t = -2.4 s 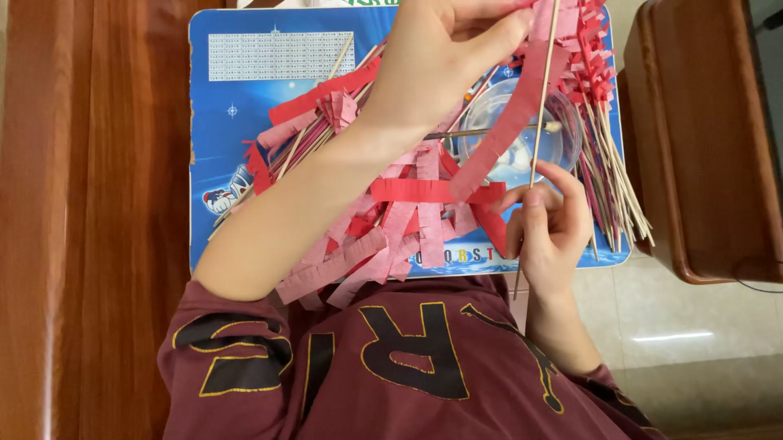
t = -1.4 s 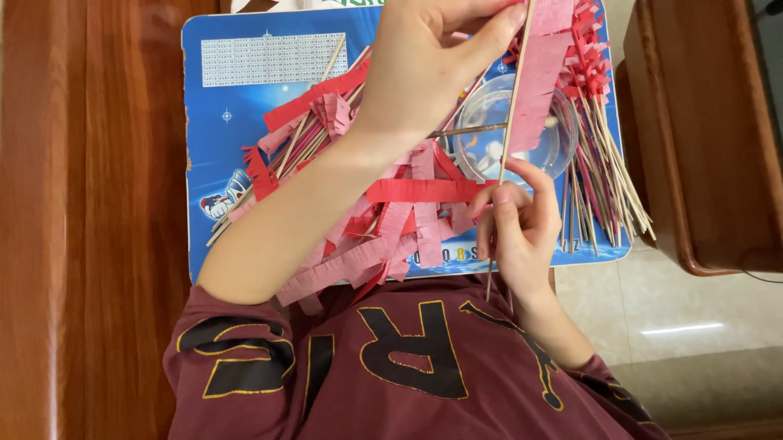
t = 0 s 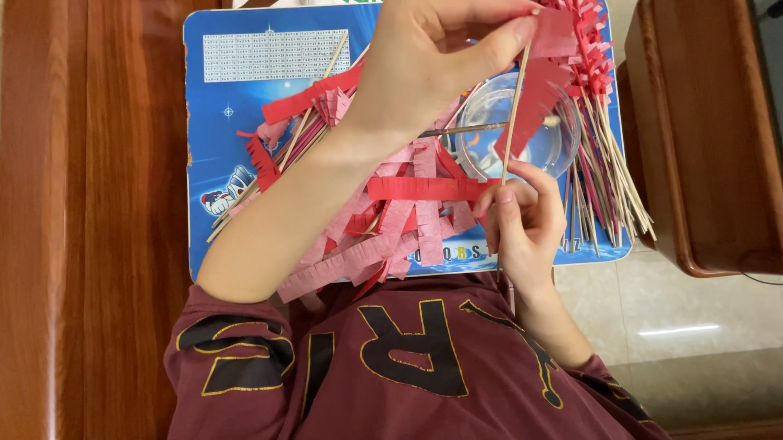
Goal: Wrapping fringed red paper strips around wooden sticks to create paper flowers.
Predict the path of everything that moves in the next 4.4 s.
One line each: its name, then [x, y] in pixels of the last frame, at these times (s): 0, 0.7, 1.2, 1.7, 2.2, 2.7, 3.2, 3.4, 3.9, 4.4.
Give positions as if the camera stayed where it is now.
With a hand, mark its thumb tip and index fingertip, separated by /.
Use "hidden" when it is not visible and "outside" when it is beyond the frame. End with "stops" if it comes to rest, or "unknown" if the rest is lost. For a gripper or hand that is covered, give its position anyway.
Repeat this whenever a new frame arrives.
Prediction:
fringed red paper strip: [538, 83] [540, 79] [533, 75] [537, 66] [550, 83] [535, 100] [527, 94] [524, 112] [533, 106] [536, 85]
left hand: [518, 34]/[534, 8] [510, 25]/[523, 11] [510, 32]/[520, 19] [515, 25]/[537, 16] [515, 25]/[533, 10] [512, 26]/[535, 2] [515, 31]/[533, 47] [509, 31]/[534, 15] [507, 59]/[527, 33] [512, 78]/[531, 59]
right hand: [505, 191]/[510, 164] [500, 192]/[510, 164] [499, 193]/[505, 163] [505, 200]/[503, 167] [506, 192]/[505, 159] [508, 192]/[505, 157] [506, 195]/[493, 163] stops

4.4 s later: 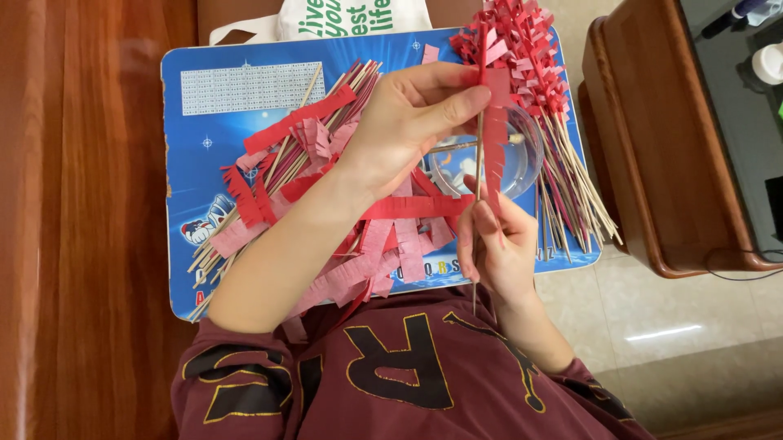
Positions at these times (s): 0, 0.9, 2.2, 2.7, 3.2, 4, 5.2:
light wooden stick: [480, 159] [481, 157] [473, 155] [474, 151] stops
fringed red paper strip: [495, 104] [500, 115] [483, 114] [484, 110] [487, 113] [479, 103] [471, 95]
left hand: [472, 98]/[489, 80] [470, 98]/[491, 85] [453, 101]/[483, 100] [455, 102]/[478, 95] [461, 113]/[484, 103] [453, 115]/[474, 104] [464, 126]/[482, 117]
right hand: [484, 205]/[467, 177] [491, 206]/[464, 182] [483, 209]/[465, 195] [487, 207]/[466, 198] [487, 204]/[464, 202] [478, 198]/[456, 193] [483, 193]/[455, 194]

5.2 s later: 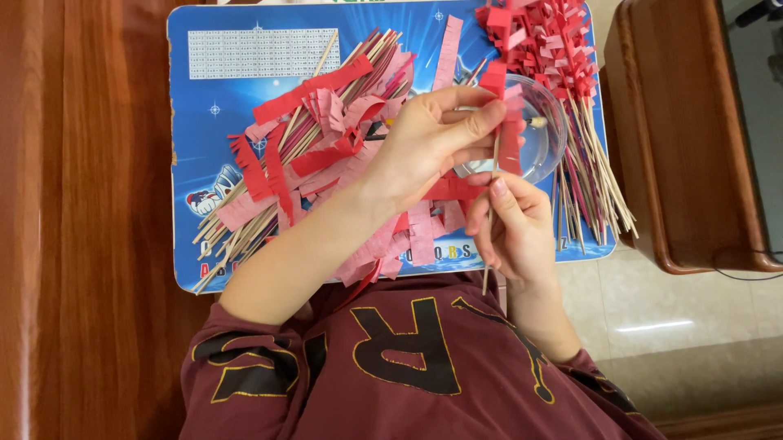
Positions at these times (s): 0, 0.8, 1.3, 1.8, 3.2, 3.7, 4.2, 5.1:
light wooden stick: [498, 132] [470, 128] [473, 135] [481, 130] [511, 118] [518, 118] [510, 117] [501, 108]
fringed red paper strip: [503, 76] [468, 75] [467, 76] [475, 77] [511, 69] [516, 80] [512, 72] [502, 29]
left hand: [493, 109]/[512, 101] [463, 101]/[468, 91] [465, 101]/[467, 95] [475, 105]/[475, 99] [493, 114]/[510, 100] [511, 142]/[527, 135] [503, 133]/[516, 116] [496, 135]/[512, 135]
right hand: [503, 182]/[472, 181] [523, 145]/[507, 143] [604, 126]/[554, 124] [602, 150]/[554, 131] [515, 171]/[512, 153] [523, 169]/[508, 160] [502, 172]/[493, 157] [506, 188]/[472, 191]

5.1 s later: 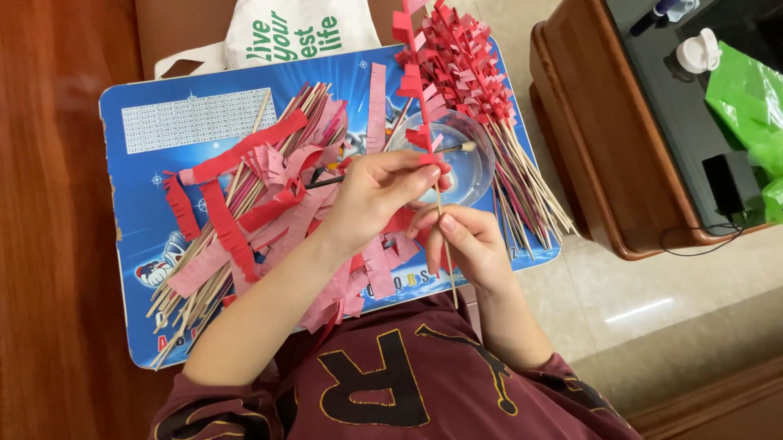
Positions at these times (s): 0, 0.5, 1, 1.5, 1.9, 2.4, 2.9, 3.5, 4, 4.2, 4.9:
light wooden stick: [429, 147] [422, 141] [428, 144] [441, 154] [435, 154] [445, 157] [431, 156] [544, 83] [498, 116] [499, 118] hidden
fringed red paper strip: [414, 79] [408, 76] [411, 75] [423, 84] [441, 88] [451, 88] [424, 98] [533, 51] [474, 80] [474, 79] hidden
left hand: [426, 173]/[443, 170] [422, 165]/[434, 158] [430, 175]/[445, 173] [440, 182]/[456, 179] [428, 167]/[440, 161] [439, 180]/[445, 167] [439, 178]/[438, 168] [406, 166]/[416, 143] [394, 197]/[393, 183] [446, 237]/[446, 209] [389, 222]/[391, 195]
right hand: [449, 218]/[420, 225] [433, 220]/[411, 210] [449, 222]/[425, 231] [470, 225]/[444, 245] [541, 196]/[495, 187] [513, 201]/[482, 166] [501, 204]/[485, 179] [563, 147]/[564, 145] [531, 153]/[534, 148] [522, 156]/[526, 151] [525, 164]/[525, 159]

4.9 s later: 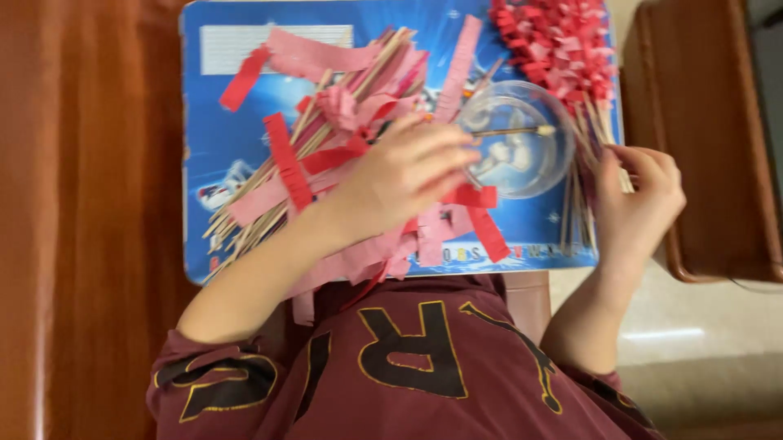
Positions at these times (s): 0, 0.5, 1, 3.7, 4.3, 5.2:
dark wooden stick: hidden hidden hidden hidden [653, 102] [638, 275]
fringed red and pink paper strip: [323, 55] [345, 58] [365, 61] [321, 187] [369, 168] [456, 163]
left hand: [462, 190]/[473, 161] [360, 55]/[358, 33] [376, 54]/[369, 47] [323, 155]/[318, 129] [377, 191]/[377, 175] [477, 111]/[479, 88]

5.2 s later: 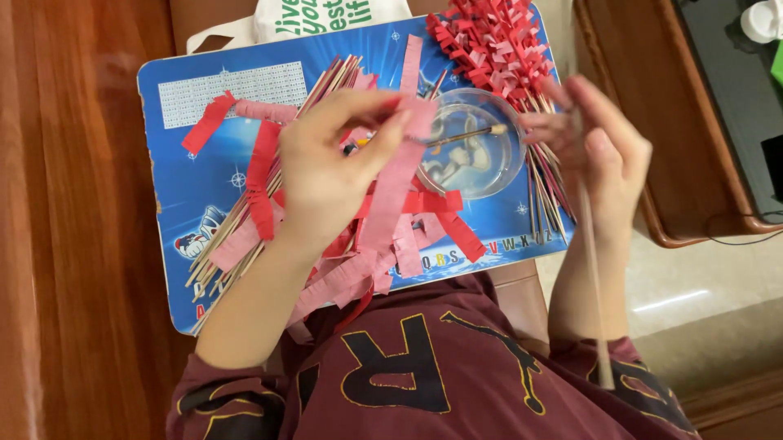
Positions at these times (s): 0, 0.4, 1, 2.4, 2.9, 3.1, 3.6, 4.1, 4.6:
dark wooden stick: [590, 244] [545, 171] [522, 176] [502, 178] [502, 181] [489, 180] [476, 162] [439, 109] [432, 127]
fringed red and pink paper strip: [395, 171] [480, 89] [533, 79] [506, 137] [525, 116] [501, 133] [496, 108] [443, 81] [402, 113]
left hand: [401, 121]/[397, 100] [481, 38]/[481, 27] [510, 76]/[517, 52] [496, 95]/[507, 75] [495, 91]/[505, 69] [485, 85]/[495, 62] [458, 60]/[464, 41] [345, 8]/outside [339, 15]/[361, 26]
right hand: [577, 134]/[569, 85] [545, 172]/[561, 131] [527, 172]/[530, 134] [503, 184]/[510, 148] [507, 154]/[517, 134] [500, 162]/[540, 131] [508, 183]/[542, 142] [480, 187]/[498, 177] [476, 193]/[485, 190]

